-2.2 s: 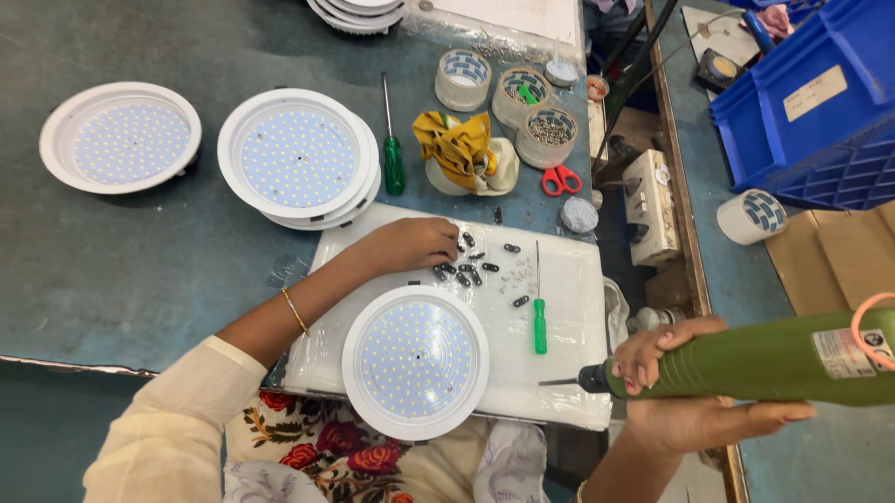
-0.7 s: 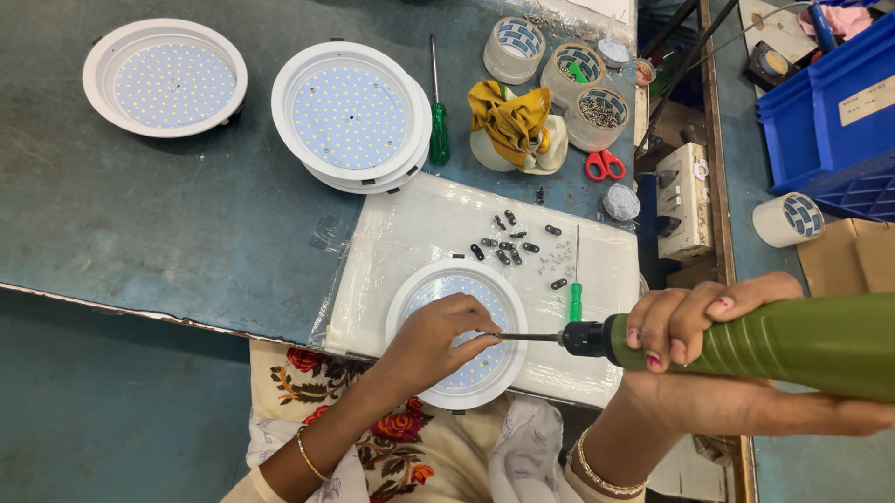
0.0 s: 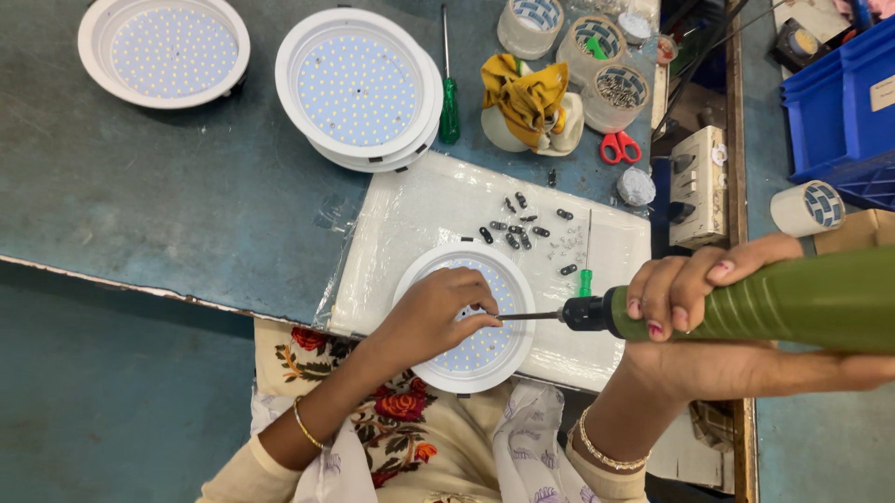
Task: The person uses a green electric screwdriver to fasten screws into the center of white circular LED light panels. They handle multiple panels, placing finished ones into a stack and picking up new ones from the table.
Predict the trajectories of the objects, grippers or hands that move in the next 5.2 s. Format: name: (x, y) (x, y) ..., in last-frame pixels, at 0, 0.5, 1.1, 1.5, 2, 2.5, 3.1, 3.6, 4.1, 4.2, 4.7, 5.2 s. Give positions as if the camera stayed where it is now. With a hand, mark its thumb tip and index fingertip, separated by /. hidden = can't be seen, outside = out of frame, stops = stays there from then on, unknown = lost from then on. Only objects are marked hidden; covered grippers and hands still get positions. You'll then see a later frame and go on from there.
green electric screwdriver: (762, 306) (727, 310) (686, 330) (669, 334) (646, 330) (634, 338) (634, 321) (622, 301) (795, 288) (829, 283) (880, 212) (880, 212)
left hand: (495, 327)/(491, 315) (483, 334)/(486, 302) (446, 348)/(447, 262) (416, 347)/(452, 306) (415, 344)/(451, 307) (412, 336)/(449, 306) (422, 340)/(452, 310) (419, 333)/(451, 309) (423, 297)/(445, 254) (439, 274)/(445, 248) (451, 268)/(449, 259) (439, 258)/(441, 254)
right hand: outside/(718, 310) (880, 382)/(707, 305) (811, 409)/(632, 325) (791, 415)/(610, 327) (742, 407)/(571, 330) (676, 414)/(546, 321) (677, 405)/(534, 311) (689, 375)/(544, 311) outside/(787, 268) outside/(825, 264) (633, 28)/(637, 22) (572, 35)/(579, 42)

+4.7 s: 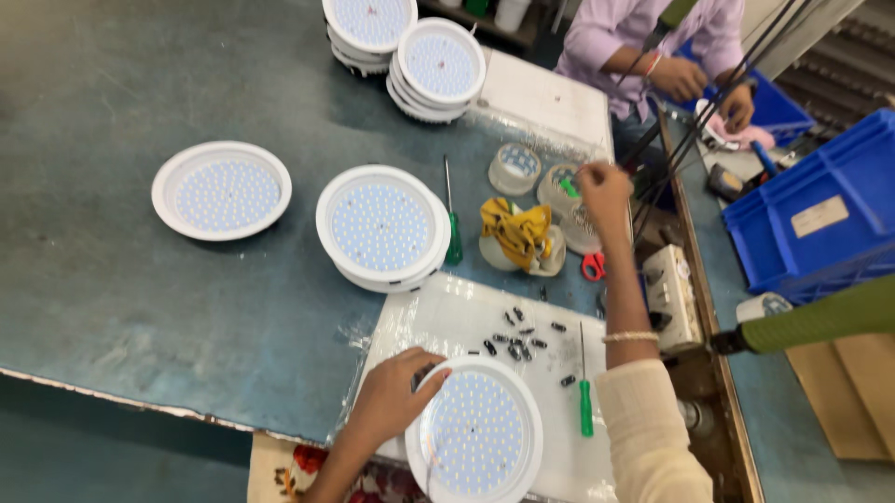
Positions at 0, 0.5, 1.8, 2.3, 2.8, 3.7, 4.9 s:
green electric screwdriver: (818, 320) (818, 320) (818, 320) (818, 320) (818, 320) (793, 320) (743, 377)
left hand: (446, 373)/(443, 364) (434, 364)/(435, 359) (431, 359)/(434, 356) (423, 356)/(432, 350) (437, 343)/(443, 335) (537, 353)/(536, 345) (506, 418)/(508, 385)
right hand: (581, 167)/(583, 162) (533, 166)/(540, 170) (546, 161)/(546, 160) (535, 316)/(534, 313) (608, 376)/(603, 363) (823, 334)/(777, 298) (759, 381)/(714, 360)

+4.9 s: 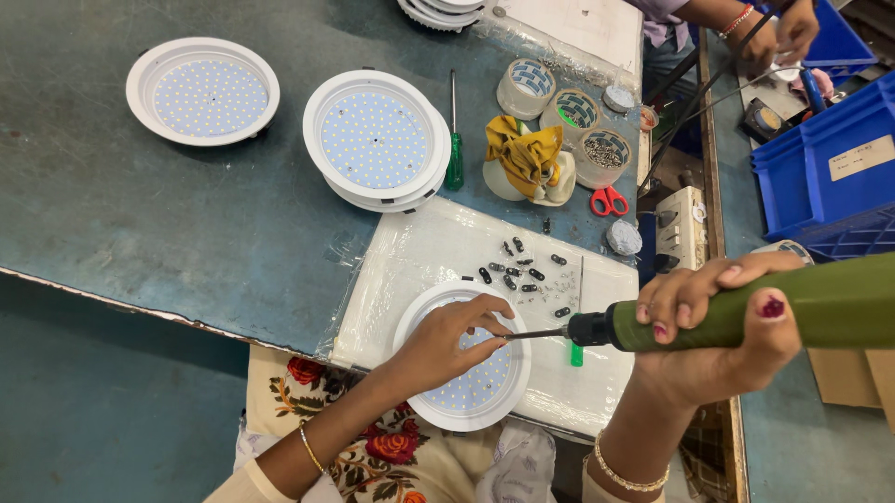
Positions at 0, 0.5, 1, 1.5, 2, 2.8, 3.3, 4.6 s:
green electric screwdriver: (755, 310) (718, 283) (683, 286) (761, 270) (797, 305) (748, 307) (708, 293) (598, 283)
left hand: (501, 345)/(507, 314) (469, 363)/(473, 308) (470, 360)/(472, 308) (515, 302)/(514, 298) (525, 300)/(525, 295) (496, 346)/(475, 311) (477, 331)/(457, 298) (424, 303)/(415, 320)
right hand: (774, 308)/(728, 290) (644, 273)/(643, 269) (599, 267)/(607, 264) (721, 255)/(708, 248) (796, 291)/(760, 290) (790, 301)/(732, 290) (719, 287)/(679, 270) (509, 278)/(519, 271)

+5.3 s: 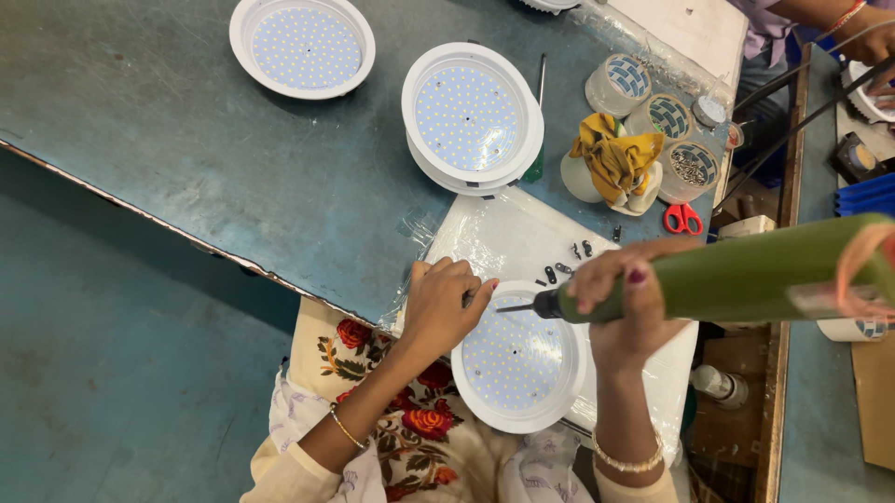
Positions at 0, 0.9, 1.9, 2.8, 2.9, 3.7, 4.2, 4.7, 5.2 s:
green electric screwdriver: (720, 282) (795, 338) (807, 392) (769, 443) (771, 444) (722, 424) (720, 425) (702, 433) (719, 386)
right hand: (646, 272)/(643, 266) (738, 308)/(743, 308) (771, 360)/(761, 357) (724, 413)/(713, 396) (711, 409)/(710, 398) (672, 405)/(661, 377) (676, 409)/(668, 377) (666, 428)/(639, 382) (653, 364)/(650, 349)

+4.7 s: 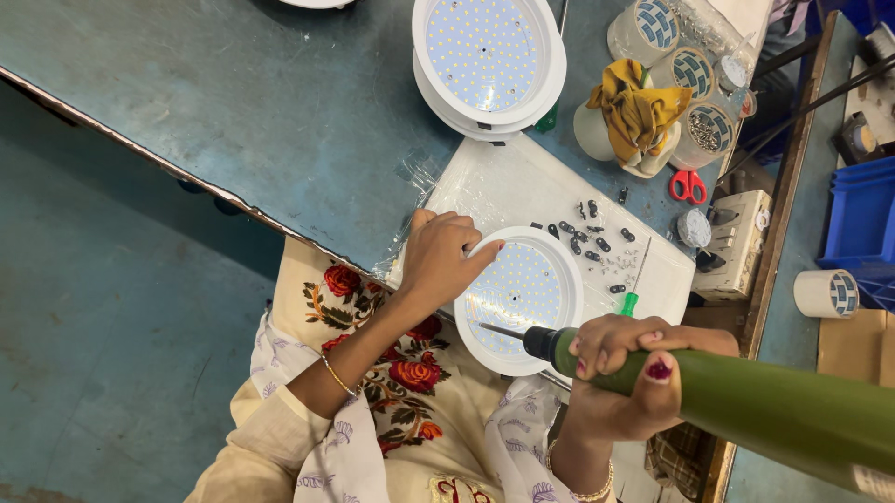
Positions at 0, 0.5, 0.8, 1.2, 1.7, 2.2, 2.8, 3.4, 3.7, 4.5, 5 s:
green electric screwdriver: (720, 393) (749, 352) (866, 349) outside outside (882, 383) (883, 386) outside outside outside (864, 296)
white round LED panel: (517, 300) (517, 300) (526, 299) (540, 125) (531, 45) (547, 37) outside outside stops
stack of white round LED panels: (488, 57) (488, 57) (488, 57) (488, 57) (488, 57) (541, 86) (622, 19) stops
white round LED panel: (316, 3) (316, 3) (316, 3) (316, 3) (316, 3) (316, 3) (316, 3) outside (483, 175) (539, 302) (526, 306)
left hand: (502, 248)/(470, 263) (501, 244)/(465, 258) (503, 253)/(486, 248) (470, 95)/(456, 111) (463, 25)/(427, 26) (493, 61)/(455, 26) (570, 20)/outside (364, 46)/(378, 29) (452, 228)/(479, 216) (510, 333)/(523, 288) (500, 255)/(501, 233)
right hand: (685, 387)/(656, 342) (679, 323)/(672, 309) outside/(834, 314) outside/(888, 355) (866, 363)/(832, 358) (806, 355)/(786, 347) (800, 368)/(795, 344) (840, 357)/(816, 351) (870, 353)/(848, 347) outside/(893, 341) (628, 324)/(650, 297)

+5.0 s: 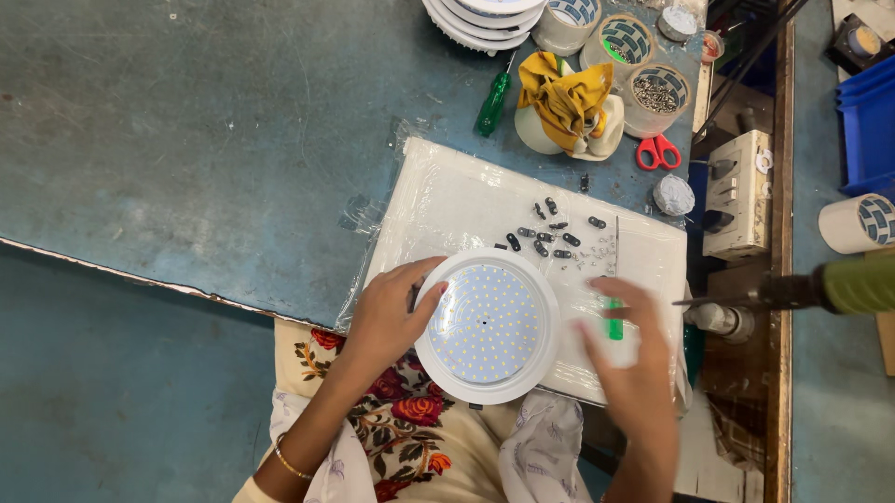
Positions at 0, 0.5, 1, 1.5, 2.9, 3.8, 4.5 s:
left hand: (443, 282)/(444, 258) (445, 274)/(447, 255) (444, 273)/(447, 258) (490, 356)/(491, 268) (460, 369)/(510, 286) (469, 379)/(507, 298) (458, 370)/(517, 311)
right hand: (585, 328)/(601, 295) (482, 359)/(466, 294) (481, 357)/(470, 293) (533, 294)/(542, 270) (526, 293)/(528, 275) stops

